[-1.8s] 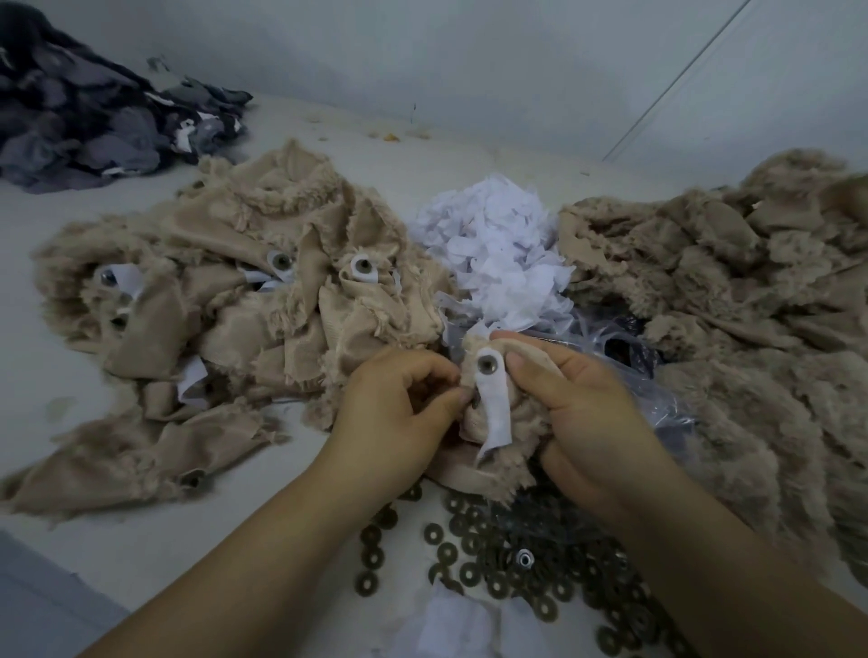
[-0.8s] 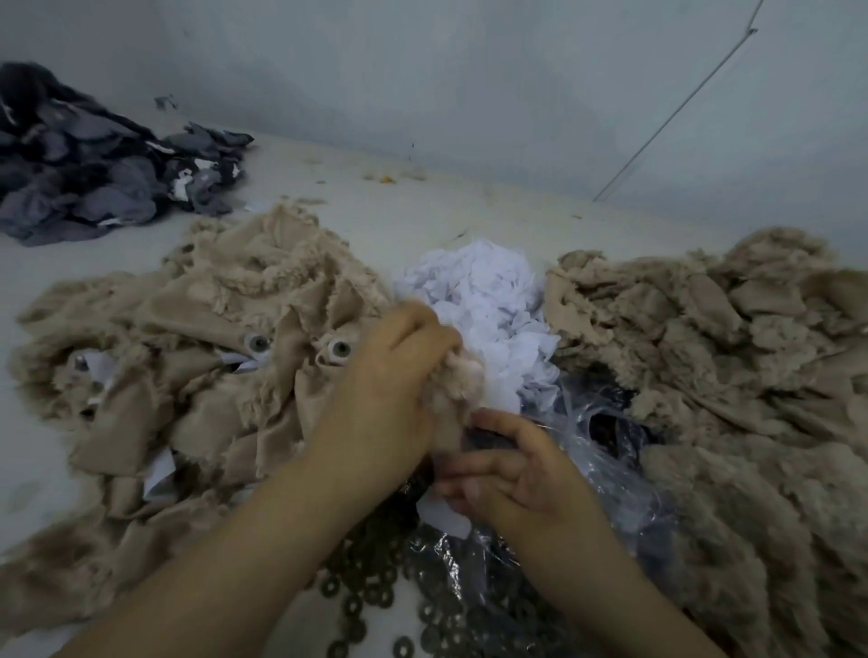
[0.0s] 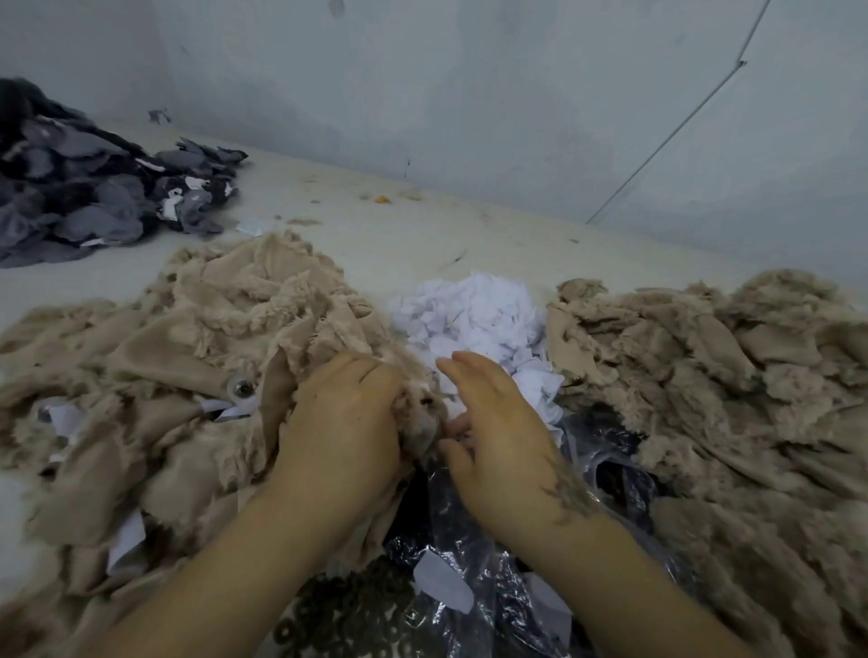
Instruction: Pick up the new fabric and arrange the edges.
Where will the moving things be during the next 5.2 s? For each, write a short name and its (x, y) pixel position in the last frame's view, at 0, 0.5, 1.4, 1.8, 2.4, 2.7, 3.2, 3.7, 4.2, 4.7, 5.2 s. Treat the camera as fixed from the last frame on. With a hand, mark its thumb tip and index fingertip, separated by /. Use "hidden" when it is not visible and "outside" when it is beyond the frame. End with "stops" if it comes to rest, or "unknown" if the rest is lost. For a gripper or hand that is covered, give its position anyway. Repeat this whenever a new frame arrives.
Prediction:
tan plush fabric piece with eyelets and white label: (407, 404) (386, 411) (381, 396) (387, 398) (371, 440) stops
narrow white label: (443, 581) (443, 581) (443, 581) (443, 581) (461, 621) (463, 615) outside stops
angular white label: (549, 606) (549, 606) (549, 606) (549, 606) (566, 613) (559, 631) (572, 615) outside (456, 634) (436, 642) (465, 575)
left hand: (375, 402)/(384, 415) (326, 398)/(343, 413) (367, 428)/(361, 441) (404, 451)/(411, 435) (440, 567)/(478, 563) (437, 572)/(461, 574) (471, 614)/(502, 617) outside/(514, 610) (434, 569)/(434, 569) (416, 577)/(418, 585) (447, 528)/(443, 528)
right hand: (446, 442)/(430, 355) (482, 399)/(472, 407) (460, 434)/(442, 402) (514, 414)/(500, 402) (560, 568)/(535, 543) (556, 555)/(551, 570) (570, 550)/(578, 573) (480, 599)/(496, 617) outside/(438, 616) (468, 610)/(455, 603) (466, 615)/(452, 598)

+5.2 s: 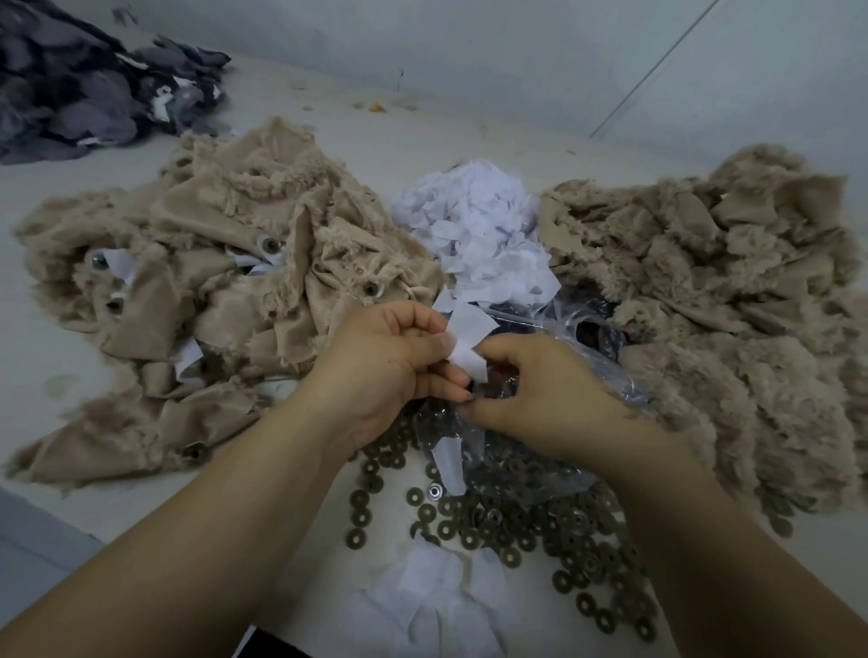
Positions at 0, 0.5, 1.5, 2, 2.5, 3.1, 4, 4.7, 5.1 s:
tan plush fabric piece: hidden hidden hidden hidden (595, 321) (570, 292) (542, 346) (564, 348) (525, 333)
angular white label: (468, 339) (425, 490) hidden hidden hidden hidden hidden hidden hidden
left hand: (451, 343)/(448, 339) (449, 461)/(436, 456) (486, 425)/(491, 435) (541, 348)/(544, 359) (573, 356)/(574, 340) (599, 304)/(587, 317) (550, 313)/(548, 326) (565, 340)/(534, 292) (507, 294)/(498, 256)
right hand: (466, 407)/(456, 387) (498, 380)/(498, 345) (503, 378)/(513, 366) (595, 334)/(601, 310) (616, 315)/(612, 311) (566, 332)/(566, 319) (572, 322)/(564, 324) (571, 275)/(549, 290) (553, 335)/(557, 298)

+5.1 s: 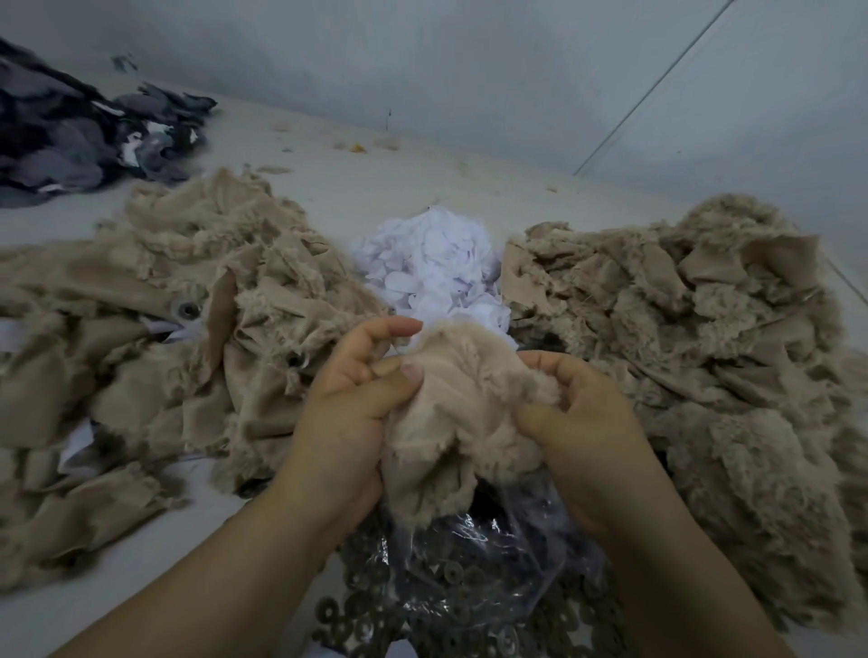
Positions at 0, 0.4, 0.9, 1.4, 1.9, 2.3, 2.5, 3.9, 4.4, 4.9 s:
tan plush fabric piece: (461, 414) (461, 417) (481, 397) (482, 372) (489, 375) (495, 360) (489, 366) (485, 416) stops
left hand: (433, 373)/(426, 329) (397, 365)/(417, 356) (481, 383)/(449, 389) (447, 350)/(444, 379) (458, 351)/(459, 373) (475, 353)/(448, 358) (490, 416)/(450, 366) (482, 362)/(456, 384) (472, 350)/(449, 384) (464, 340)/(449, 383)
right hand: (499, 410)/(501, 370) (520, 381)/(520, 343) (524, 437)/(505, 325) (486, 399)/(526, 326) (479, 379)/(462, 378) (506, 368)/(482, 339) (514, 370)/(483, 349) (475, 376)/(444, 369) (478, 373)/(446, 367) (494, 372)/(460, 367)

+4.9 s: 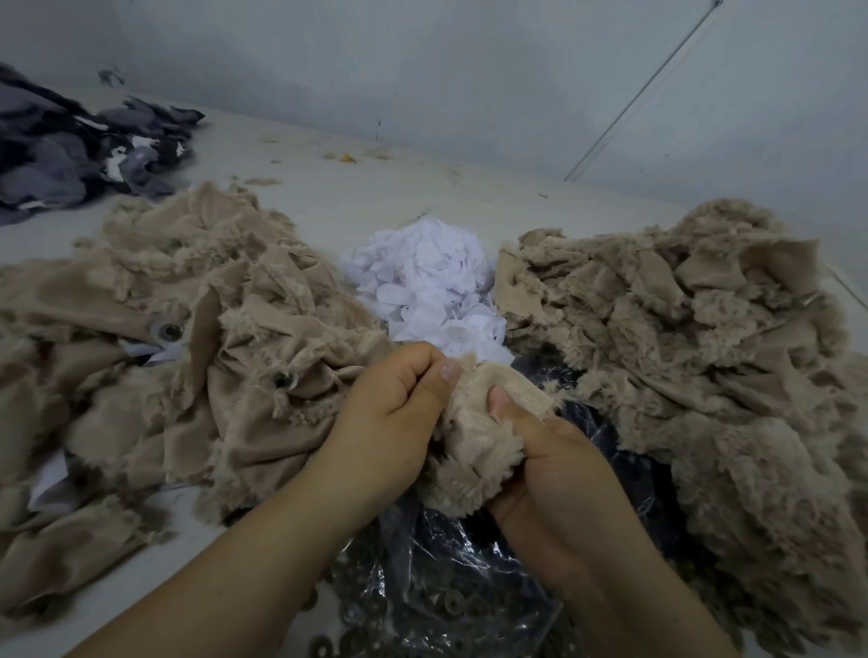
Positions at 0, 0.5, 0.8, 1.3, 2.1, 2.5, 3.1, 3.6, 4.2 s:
tan plush fabric piece: (477, 434) (477, 439) (470, 444) (480, 435) (487, 434) (484, 433) (485, 435) (483, 430) (492, 446)
left hand: (459, 357)/(444, 402) (465, 379)/(454, 415) (466, 379)/(462, 414) (467, 396)/(464, 416) (467, 397)/(464, 417) (472, 390)/(460, 412) (477, 393)/(467, 417) (473, 403)/(444, 428) (470, 400)/(461, 430)
right hand: (492, 390)/(455, 384) (471, 403)/(443, 384) (465, 411)/(427, 397) (529, 363)/(521, 424) (547, 438)/(530, 425) (555, 410)/(525, 403) (475, 418)/(467, 391) (504, 395)/(489, 423) (485, 400)/(480, 400)

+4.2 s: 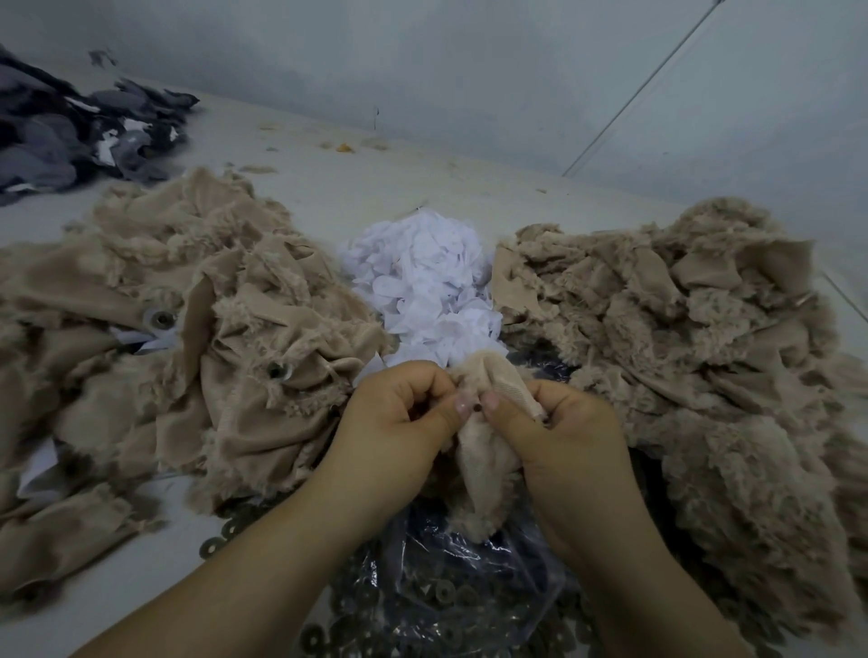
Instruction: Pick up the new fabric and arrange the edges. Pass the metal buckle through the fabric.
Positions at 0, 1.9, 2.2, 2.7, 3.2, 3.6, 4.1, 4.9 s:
tan plush fabric piece: (486, 440) (527, 391) (525, 395) (518, 405) (505, 420) (497, 464) stops
left hand: (465, 394)/(455, 423) outside (540, 636)/(556, 647) (560, 631)/(588, 617) (576, 649)/outside (484, 397)/(508, 387) (502, 406)/(511, 371) (506, 410)/(503, 371)
right hand: (480, 394)/(474, 394) (568, 362)/(569, 340) (569, 365)/(570, 347) (558, 372)/(558, 350) (536, 378)/(536, 364) (499, 400)/(489, 373) (502, 406)/(491, 379) (506, 404)/(483, 386)

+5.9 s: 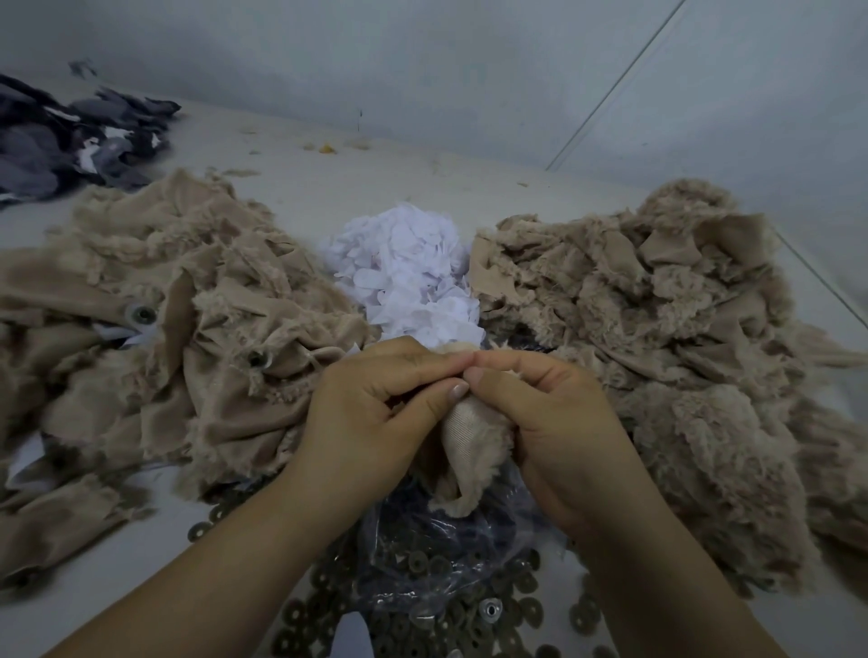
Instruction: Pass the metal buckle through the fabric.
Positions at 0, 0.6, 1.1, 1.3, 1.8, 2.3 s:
left hand: (457, 377)/(470, 341) (452, 372)/(471, 352) (449, 369)/(459, 355) (455, 373)/(460, 356) (450, 378)/(458, 363) (457, 380)/(444, 390)

